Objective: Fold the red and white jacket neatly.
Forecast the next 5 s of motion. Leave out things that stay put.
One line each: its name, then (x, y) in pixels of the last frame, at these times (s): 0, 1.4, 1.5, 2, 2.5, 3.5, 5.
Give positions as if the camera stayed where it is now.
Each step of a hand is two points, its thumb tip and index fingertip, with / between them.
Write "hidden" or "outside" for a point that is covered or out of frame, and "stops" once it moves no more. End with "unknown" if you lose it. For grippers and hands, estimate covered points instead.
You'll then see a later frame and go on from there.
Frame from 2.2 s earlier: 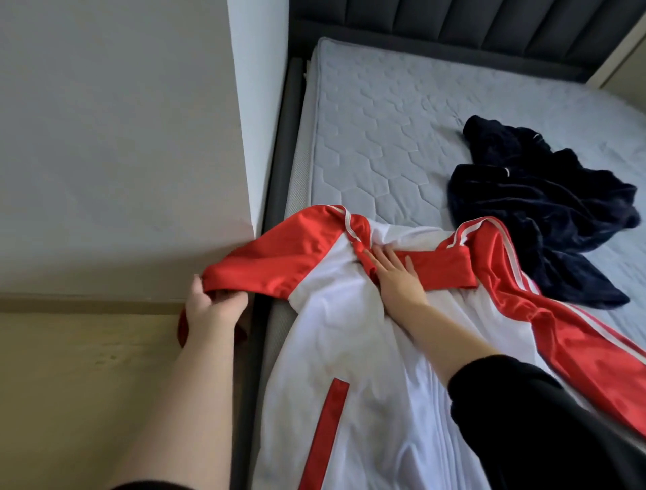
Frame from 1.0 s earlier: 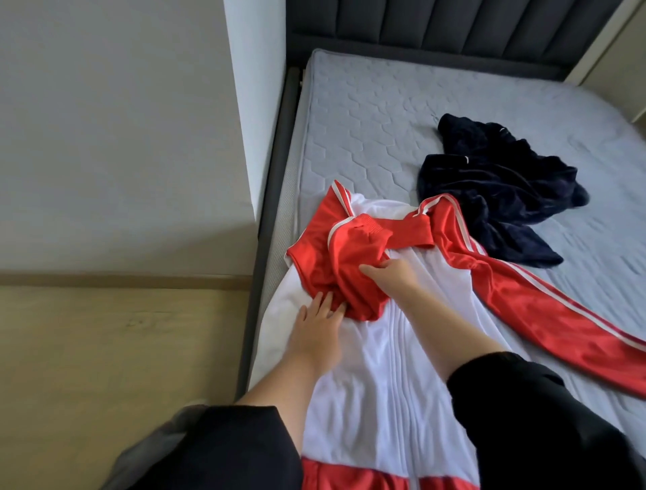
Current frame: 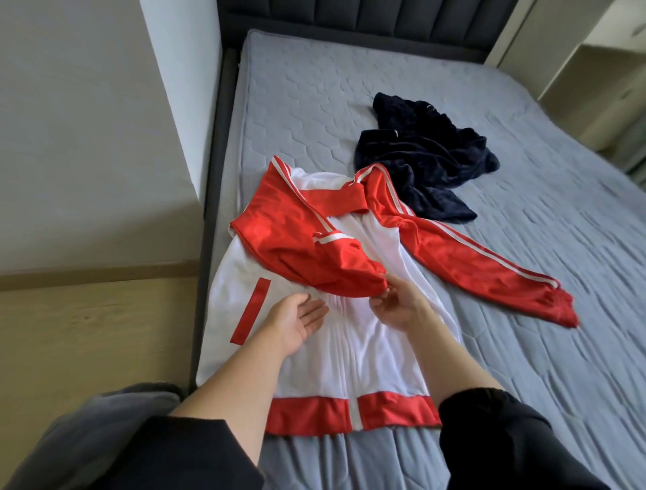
red and white jacket: (338, 293) (340, 297) (340, 296) (338, 295) (340, 297) (335, 278) (336, 291)
left hand: (306, 297)/(315, 297) (314, 306)/(319, 302) (322, 314)/(327, 308) (318, 331)/(324, 319) (290, 286)/(288, 281) (228, 237)/(237, 243) (386, 380)/(382, 342)
right hand: (373, 278)/(378, 277) (429, 374)/(425, 362) (422, 361)/(416, 360) (440, 361)/(446, 347) (348, 297)/(358, 274) (310, 210)/(317, 222) (406, 343)/(424, 347)

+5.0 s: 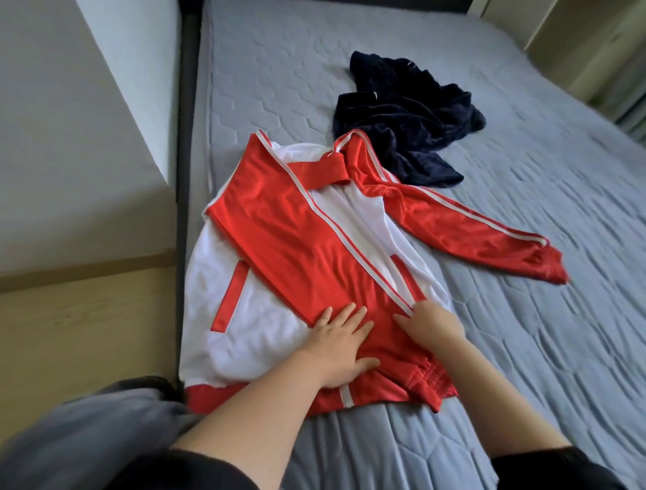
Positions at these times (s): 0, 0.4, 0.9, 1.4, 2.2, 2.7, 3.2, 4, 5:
left hand: (377, 354)/(371, 316) (289, 260)/(317, 283) (309, 294)/(307, 307) (286, 320)/(273, 319) (311, 301)/(307, 261) (331, 298)/(332, 266) (313, 270)/(318, 262) (252, 212)/(285, 215) (252, 279)/(260, 289)
right hand: (396, 314)/(415, 316) (343, 256)/(337, 264) (344, 305)/(358, 306) (339, 276)/(343, 286) (341, 282)/(344, 263) (461, 243)/(454, 254) (424, 179)/(424, 176) (385, 212)/(390, 211) (389, 179)/(383, 182)

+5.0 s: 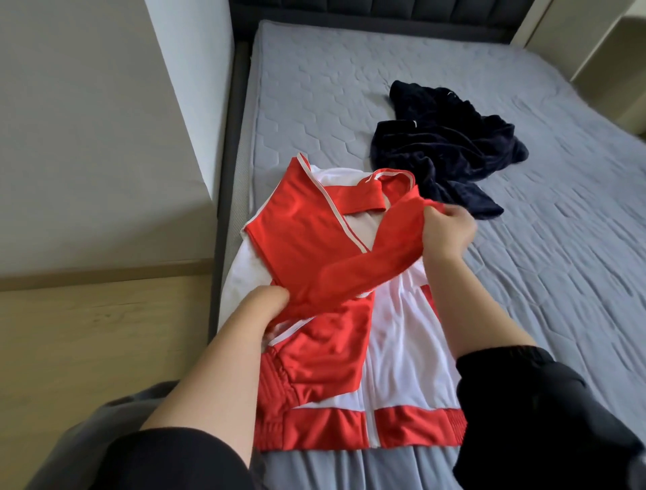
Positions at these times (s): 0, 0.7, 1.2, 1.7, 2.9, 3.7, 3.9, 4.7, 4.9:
left hand: (285, 300)/(292, 310) (308, 280)/(320, 267) (319, 282)/(306, 285) (309, 282)/(309, 287) (308, 301)/(296, 305) (327, 325)/(343, 323) (324, 327)/(338, 326) (323, 321)/(340, 318) (324, 310)/(335, 293)
right hand: (429, 212)/(423, 214) (388, 265)/(382, 265) (390, 234)/(379, 243) (446, 224)/(443, 222) (391, 273)/(393, 273) (407, 303)/(395, 326) (394, 350)/(380, 337) (452, 335)/(451, 324) (420, 309)/(422, 285)

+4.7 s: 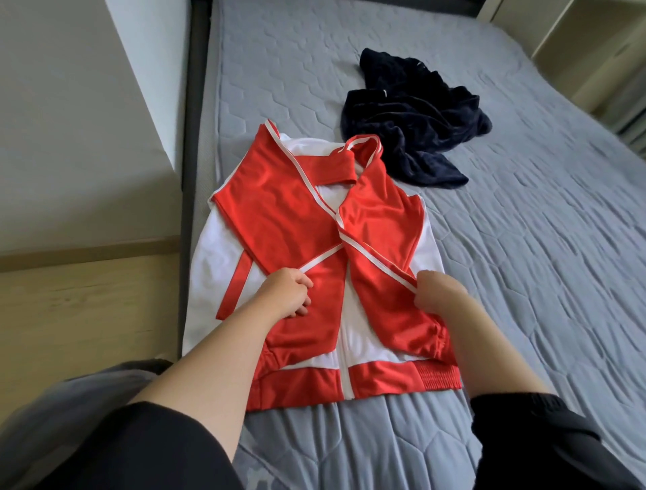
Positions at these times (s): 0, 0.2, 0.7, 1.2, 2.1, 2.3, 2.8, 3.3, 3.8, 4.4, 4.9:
left hand: (297, 288)/(314, 285) (298, 278)/(309, 261) (296, 267)/(303, 244) (362, 267)/(365, 256) (346, 257)/(350, 228) (350, 245)/(354, 221) (356, 189)/(353, 190) (367, 152)/(366, 152) (373, 151)/(369, 150) (382, 185)/(379, 166) (371, 208)/(366, 178)
right hand: (420, 296)/(420, 286) (391, 273)/(392, 250) (357, 274)/(373, 290) (405, 293)/(419, 310) (392, 248)/(392, 235) (414, 214)/(413, 223) (404, 211)/(407, 215) (407, 208)/(408, 213) (408, 211)/(413, 213) (414, 197)/(409, 214) (417, 208)/(415, 217)

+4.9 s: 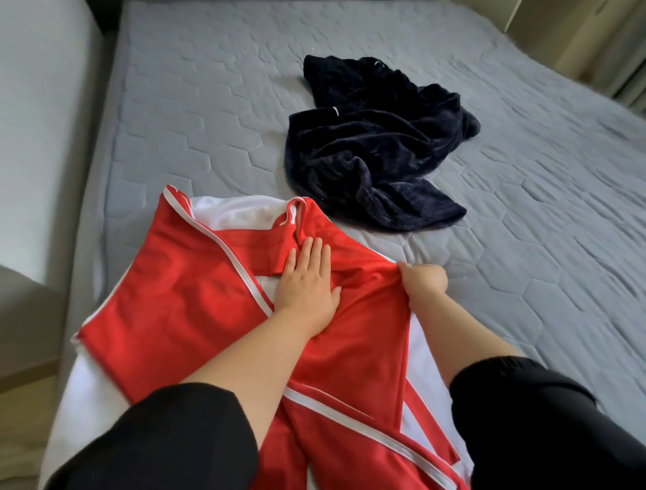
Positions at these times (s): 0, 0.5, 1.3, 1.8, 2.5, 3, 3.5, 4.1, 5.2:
red and white jacket: (283, 359) (283, 346) (263, 330) (286, 462) (283, 467) (291, 439) (291, 435) (293, 421) (275, 406)
left hand: (338, 281)/(324, 238) (193, 216)/(140, 186) (159, 157)/(133, 161) (156, 438)/(168, 427) (227, 399)/(227, 409) (198, 344)/(178, 307) (171, 349)/(142, 318) (172, 333)/(172, 310) outside
right hand: (403, 262)/(403, 277) (303, 187)/(306, 198) (337, 150)/(321, 145) (390, 346)/(377, 348) (348, 394)/(340, 386) (277, 328)/(286, 289) (359, 301)/(375, 275) (332, 294)/(329, 275) (429, 409)/(426, 398)

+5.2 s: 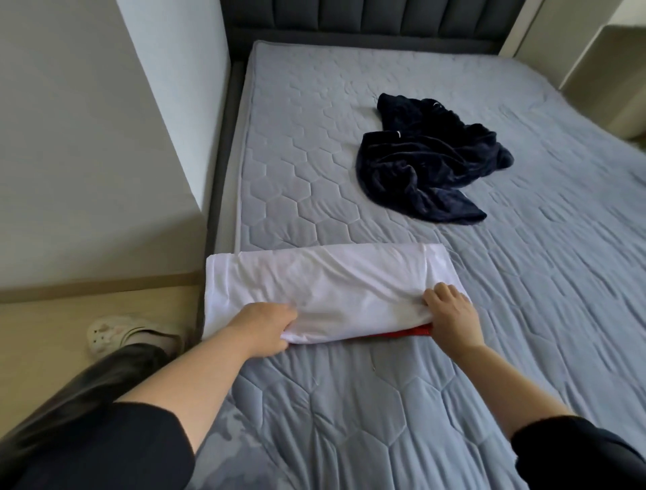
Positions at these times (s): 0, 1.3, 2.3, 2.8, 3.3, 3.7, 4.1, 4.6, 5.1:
red and white jacket: (338, 293) (324, 298) (333, 296) (336, 296) (333, 293) (330, 288) (305, 283) (354, 282) (350, 286)
left hand: (290, 333)/(283, 330) (287, 274)/(277, 251) (284, 271)/(278, 250) (260, 266)/(242, 263) (246, 277)/(243, 271) (245, 254)/(251, 254) (248, 239)/(239, 246) (331, 273)/(338, 257) (346, 336)/(366, 284)
right hand: (433, 322)/(432, 310) (435, 258)/(445, 261) (329, 254)/(341, 232) (314, 273)/(323, 252) (310, 275)/(323, 251) (327, 262)/(326, 252) (295, 250)/(268, 258) (432, 253)/(390, 267) (398, 286)/(397, 279)

